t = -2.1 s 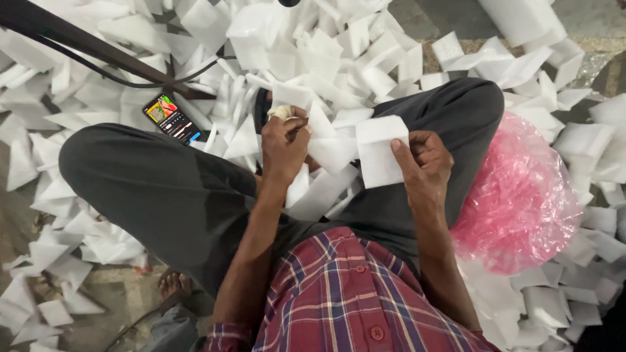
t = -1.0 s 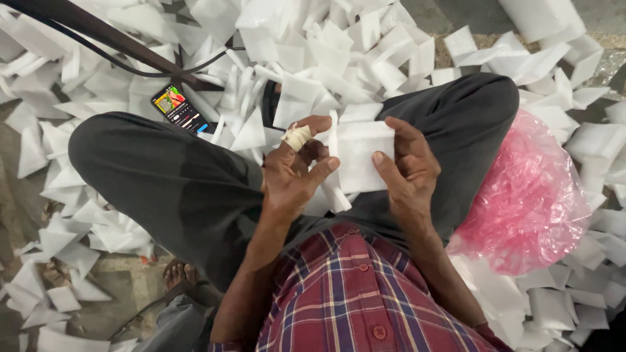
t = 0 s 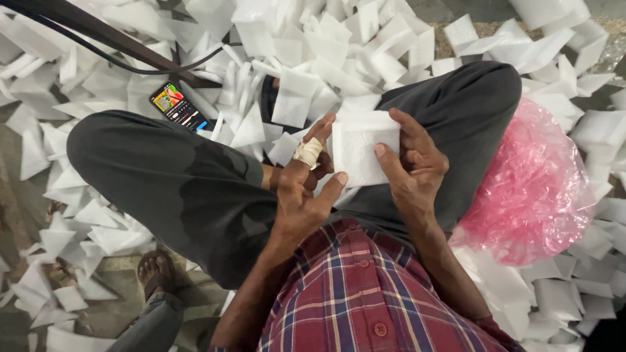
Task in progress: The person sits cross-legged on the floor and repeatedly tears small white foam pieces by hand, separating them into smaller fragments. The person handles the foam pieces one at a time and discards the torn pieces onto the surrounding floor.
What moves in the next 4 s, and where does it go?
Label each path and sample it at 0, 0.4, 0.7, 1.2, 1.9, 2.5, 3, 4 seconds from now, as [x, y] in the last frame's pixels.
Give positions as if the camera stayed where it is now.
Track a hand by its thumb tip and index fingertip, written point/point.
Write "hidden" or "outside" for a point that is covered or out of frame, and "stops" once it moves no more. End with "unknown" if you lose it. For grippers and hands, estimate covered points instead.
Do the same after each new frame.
folded white foam piece: [367, 149] [368, 146] [363, 149] [361, 148] [363, 144] [364, 144] [361, 94] [353, 126]
flat white foam piece: [337, 149] [335, 150] [332, 148] [330, 145] [331, 143] [333, 146] [326, 97] hidden
left hand: [342, 179]/[332, 125] [342, 182]/[327, 120] [340, 175]/[320, 116] [336, 166]/[319, 110] [322, 150]/[323, 115] [316, 150]/[327, 115] [269, 110]/[312, 62] [338, 131]/[334, 112]
right hand: [380, 146]/[394, 114] [381, 143]/[395, 111] [369, 149]/[392, 111] [361, 152]/[389, 109] [366, 144]/[389, 103] [369, 142]/[391, 104] [368, 91]/[390, 48] [353, 129]/[366, 101]

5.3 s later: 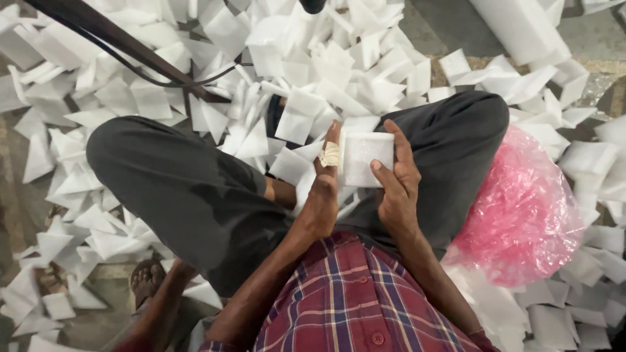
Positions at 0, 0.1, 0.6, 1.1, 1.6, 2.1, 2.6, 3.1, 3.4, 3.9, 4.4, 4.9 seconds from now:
folded white foam piece: [368, 159] [369, 159] [369, 151] [365, 149] [367, 158] [365, 155] [357, 88] [345, 74] [348, 143] [364, 125] [363, 145] [366, 142]
flat white foam piece: [342, 156] [343, 157] [340, 154] [336, 147] [339, 153] [338, 149] [328, 89] hidden hidden hidden hidden hidden
left hand: [327, 182]/[332, 130] [326, 181]/[335, 128] [310, 148]/[322, 121] [342, 174]/[329, 126] [346, 171]/[334, 129] [341, 166]/[333, 127] [266, 98]/[310, 55] [343, 106]/[317, 73] [346, 158]/[331, 134] [367, 138]/[349, 114] [229, 179]/[218, 171] [232, 232]/[204, 228]
right hand: [374, 165]/[388, 124] [375, 166]/[390, 123] [375, 167]/[398, 120] [375, 178]/[396, 132] [367, 162]/[382, 127] [365, 155]/[375, 124] [360, 81]/[365, 46] [345, 93]/[349, 67] [343, 148]/[346, 128] [368, 130]/[361, 112] [385, 130]/[372, 109] [383, 122]/[369, 102]

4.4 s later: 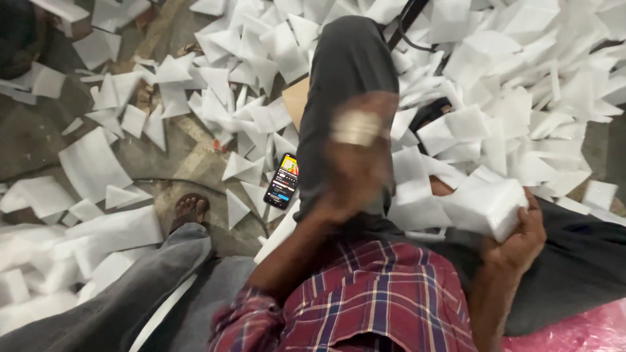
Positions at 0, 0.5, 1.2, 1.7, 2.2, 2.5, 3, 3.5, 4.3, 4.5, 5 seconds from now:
folded white foam piece: [486, 206] [488, 206] [490, 205] [490, 203] [492, 201] [492, 201] [494, 199] [498, 199] [491, 181] [494, 184] [489, 195]
black smartphone: [284, 181] [284, 181] [292, 165] [291, 164] [290, 163] [289, 162] [292, 161] [293, 157] hidden hidden hidden
left hand: [381, 139]/[381, 126] [302, 173]/[287, 150] [305, 173]/[291, 155] [308, 169]/[287, 155] [304, 170]/[291, 161] [303, 171]/[292, 158] [305, 174]/[294, 165] [296, 165]/[280, 146] [453, 133]/[470, 144] [471, 161]/[482, 167] [467, 162]/[487, 146]
right hand: [524, 214]/[524, 187] [526, 206]/[526, 180] [530, 206]/[527, 181] [529, 201]/[528, 177] [533, 200]/[531, 176] [533, 200]/[530, 176] [534, 198]/[532, 175] [538, 203]/[534, 176] [506, 221]/[522, 212] [502, 227]/[519, 221] [534, 216]/[565, 194]

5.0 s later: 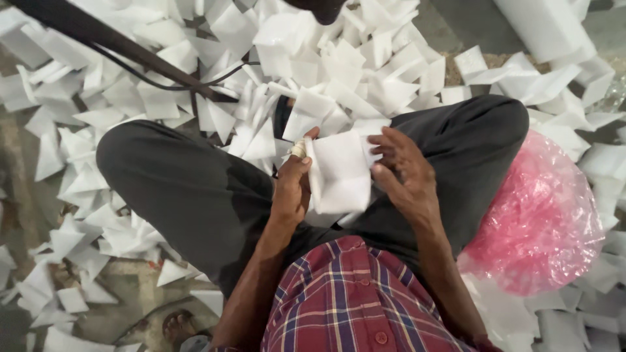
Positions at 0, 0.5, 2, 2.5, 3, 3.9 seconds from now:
folded white foam piece: [341, 173] [349, 135] [375, 148] [417, 150] hidden hidden
left hand: [308, 161]/[317, 134] [317, 126]/[309, 105] [351, 126]/[362, 114] [279, 139]/[267, 134] [297, 133]/[286, 123] [288, 160]/[278, 148]
right hand: [375, 166]/[380, 133] [361, 121]/[367, 97] [391, 149]/[403, 121] [428, 130]/[416, 119] [396, 112]/[402, 96] [357, 155]/[361, 141]

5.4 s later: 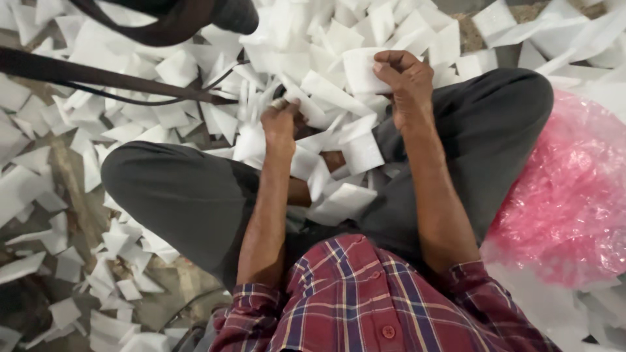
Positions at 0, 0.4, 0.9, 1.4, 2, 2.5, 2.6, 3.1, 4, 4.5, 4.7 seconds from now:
folded white foam piece: [367, 70] [364, 71] [376, 85] [347, 141] [332, 138] [331, 141] [333, 139] [330, 139] [341, 161] [331, 129] [314, 143]
flat white foam piece: [301, 102] [300, 105] [279, 110] [315, 151] [302, 151] [304, 150] [305, 149] [301, 145] [291, 143] [273, 139] [284, 142]
left hand: [297, 99]/[299, 102] [318, 131]/[315, 123] [288, 117]/[275, 115] [313, 165]/[307, 156] [313, 165]/[295, 152] [316, 171]/[293, 135] [316, 174]/[293, 132] [310, 165]/[292, 136] [281, 158]/[279, 135] [270, 157]/[261, 127] [285, 166]/[275, 130]
right hand: [375, 66]/[377, 57] [373, 66]/[375, 56] [384, 87]/[392, 51] [353, 141]/[366, 102] [342, 138]/[355, 100] [328, 168]/[351, 105] [326, 175]/[352, 103] [327, 172]/[351, 102] [358, 149]/[354, 119] [345, 142]/[363, 134] [324, 157]/[344, 126]

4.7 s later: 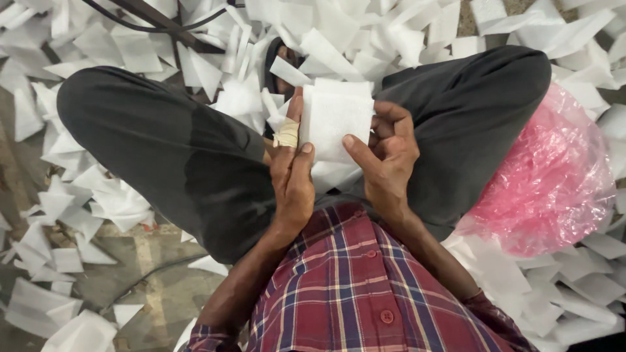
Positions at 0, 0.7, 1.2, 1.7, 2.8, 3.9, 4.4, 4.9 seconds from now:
folded white foam piece: [341, 123] [346, 137] [354, 133] [357, 136] [366, 69] [367, 136] [370, 143] [379, 152]
flat white foam piece: [307, 117] [315, 127] [324, 126] [326, 137] [324, 69] [341, 132] [345, 137] [346, 142]
left hand: [306, 145]/[298, 102] [321, 145]/[308, 103] [331, 144]/[320, 98] [315, 139]/[326, 110] [219, 78]/[317, 22] [305, 143]/[335, 103] [324, 154]/[340, 109] [317, 189]/[337, 109]
right hand: [349, 140]/[376, 107] [348, 147]/[364, 107] [357, 129]/[368, 102] [359, 128]/[370, 101] [372, 59]/[384, 24] [364, 131]/[376, 110] [367, 137]/[379, 115] [401, 137]/[393, 125]

